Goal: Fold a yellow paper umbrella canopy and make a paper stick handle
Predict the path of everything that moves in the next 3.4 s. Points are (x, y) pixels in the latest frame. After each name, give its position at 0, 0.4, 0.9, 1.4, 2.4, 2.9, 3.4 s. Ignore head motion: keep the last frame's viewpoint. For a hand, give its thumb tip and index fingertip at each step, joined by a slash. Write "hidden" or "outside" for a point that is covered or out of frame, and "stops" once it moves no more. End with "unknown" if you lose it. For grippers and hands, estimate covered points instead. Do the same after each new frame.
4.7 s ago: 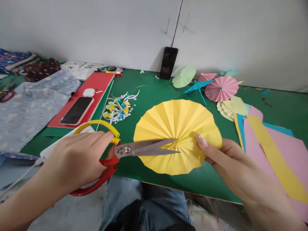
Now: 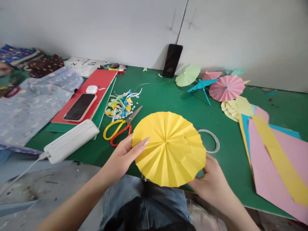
yellow pleated paper canopy: (167, 146) (164, 146) (165, 137) (163, 144) (168, 205) (173, 207) (167, 208)
left hand: (149, 139)/(153, 133) (150, 141)/(150, 132) (151, 147)/(149, 136) (158, 145)/(146, 133) (174, 192)/(151, 194) (178, 203)/(153, 196) (174, 190)/(149, 185)
right hand: (179, 165)/(174, 162) (168, 202)/(167, 152) (173, 147)/(169, 140) (168, 147)/(168, 141) unknown

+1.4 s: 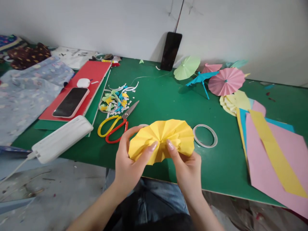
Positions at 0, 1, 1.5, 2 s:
yellow pleated paper canopy: (161, 141) (167, 210) (172, 212) (166, 211)
left hand: (155, 142)/(142, 130) (173, 194)/(147, 198) (177, 206)/(150, 201) (173, 191)/(146, 187)

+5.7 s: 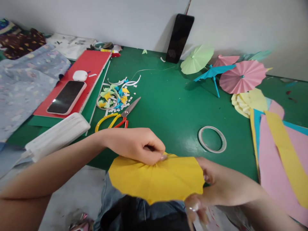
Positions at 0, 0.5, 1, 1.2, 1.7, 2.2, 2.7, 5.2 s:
yellow pleated paper canopy: (156, 176) (157, 190) (159, 188) (161, 184) (161, 164) (162, 161) (162, 162) (161, 121)
left hand: (164, 159)/(145, 152) (157, 160)/(143, 151) (160, 159)/(144, 150) (162, 157)/(144, 149) (162, 144)/(146, 140) (165, 141)/(145, 138) (166, 141)/(146, 140) (169, 172)/(167, 161)
right hand: (186, 212)/(174, 202) (180, 198)/(175, 202) (181, 199)/(176, 200) (180, 199)/(172, 195) (170, 190)/(158, 164) (170, 186)/(165, 169) (172, 192)/(164, 174) outside

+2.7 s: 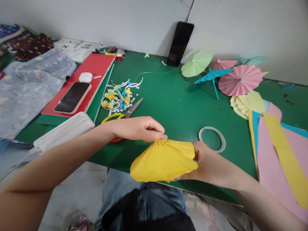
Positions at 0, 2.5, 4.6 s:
yellow pleated paper canopy: (164, 159) (163, 121) (163, 121)
yellow paper strip: (286, 159) (286, 159) (262, 183)
left hand: (168, 138)/(149, 136) (170, 169)/(168, 159) unknown
right hand: (173, 185)/(166, 169) (305, 218)/outside outside/(277, 216)

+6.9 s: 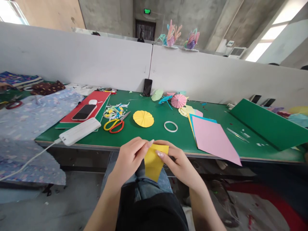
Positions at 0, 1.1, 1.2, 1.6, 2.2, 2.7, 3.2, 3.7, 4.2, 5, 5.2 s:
yellow paper strip: (154, 162) (162, 163) (163, 163) (164, 164) (165, 166) (165, 165) (167, 164) (165, 170) (153, 141) (149, 104) (148, 103)
left hand: (148, 145)/(149, 152) (151, 143)/(144, 158) (151, 143)/(145, 158) (152, 144)/(147, 159) (151, 144)/(144, 160) (153, 146)/(149, 159) (155, 151)/(152, 161) (159, 151)/(150, 159) (160, 125)/(150, 126) (147, 85)/(146, 94) (148, 88)/(147, 95)
right hand: (158, 152)/(153, 156) (163, 150)/(171, 166) (163, 151)/(169, 166) (164, 153)/(173, 168) (165, 153)/(179, 167) (166, 153)/(179, 168) (167, 155)/(178, 170) (165, 161)/(161, 170) (155, 120)/(163, 129) (152, 91)/(154, 97) (151, 93)/(152, 98)

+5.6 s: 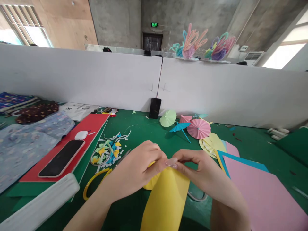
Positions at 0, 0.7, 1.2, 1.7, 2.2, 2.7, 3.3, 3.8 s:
yellow paper strip: (165, 201) (171, 203) (177, 209) (180, 214) (178, 212) (167, 212) (153, 211) (150, 209)
left hand: (169, 161)/(164, 171) (172, 163)/(165, 173) (175, 173)/(163, 184) (179, 183)/(167, 196) (176, 182)/(168, 194) (178, 188)/(160, 189) (172, 185)/(154, 184) (169, 184)/(156, 185)
right hand: (170, 161)/(170, 170) (175, 167)/(175, 173) (181, 177)/(179, 173) (179, 188)/(174, 165) (187, 183)/(174, 159) (184, 167)/(169, 154) (170, 174)/(169, 173) (168, 175)/(170, 189)

